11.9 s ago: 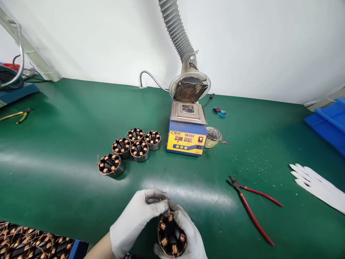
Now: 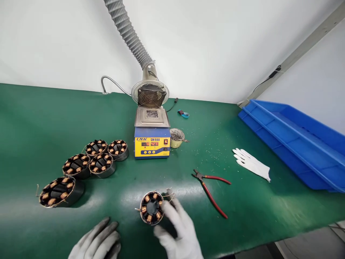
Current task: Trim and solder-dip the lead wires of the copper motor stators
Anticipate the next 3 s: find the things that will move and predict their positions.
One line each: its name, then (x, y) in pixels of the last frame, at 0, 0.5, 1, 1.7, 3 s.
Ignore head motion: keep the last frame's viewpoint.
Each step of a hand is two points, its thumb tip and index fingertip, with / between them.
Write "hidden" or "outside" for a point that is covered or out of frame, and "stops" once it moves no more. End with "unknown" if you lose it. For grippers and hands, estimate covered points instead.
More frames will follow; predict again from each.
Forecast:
red-handled cutting pliers: (209, 188) (197, 192) (177, 196) (190, 184) (213, 203)
right hand: (163, 224)/(163, 201) (197, 193)/(196, 190) (184, 200)/(177, 189) (193, 186)/(188, 180) (216, 206)/(210, 206)

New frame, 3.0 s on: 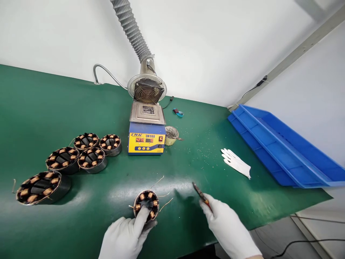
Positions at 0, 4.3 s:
copper-wound motor stator: (43, 189) (106, 233)
red-handled cutting pliers: (203, 197) (195, 191)
left hand: (147, 219)/(146, 205) (107, 240)/(106, 226)

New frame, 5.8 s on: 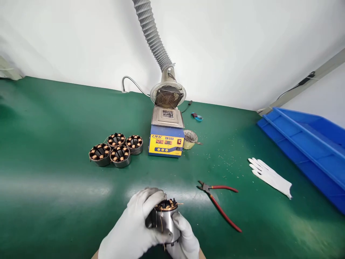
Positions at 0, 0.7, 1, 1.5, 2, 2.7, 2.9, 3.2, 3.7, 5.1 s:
copper-wound motor stator: (166, 222) (170, 218) (172, 218) (174, 217) (170, 222) (155, 224) (152, 224) stops
left hand: (164, 225)/(167, 199) (163, 184)/(164, 195) (147, 172)/(150, 170) (140, 172)/(142, 171) (168, 198)/(166, 192) (146, 197)/(153, 185) (157, 186)/(161, 189) (148, 197)/(146, 196) (148, 194)/(150, 187) (153, 197)/(148, 200)
right hand: (175, 213)/(161, 201) (178, 203)/(157, 207) (183, 203)/(160, 205) (183, 202)/(162, 202) (178, 205)/(156, 214) (143, 239)/(167, 195) (140, 235)/(163, 196) (140, 237)/(167, 195) (141, 241)/(162, 196) (142, 241)/(161, 196)

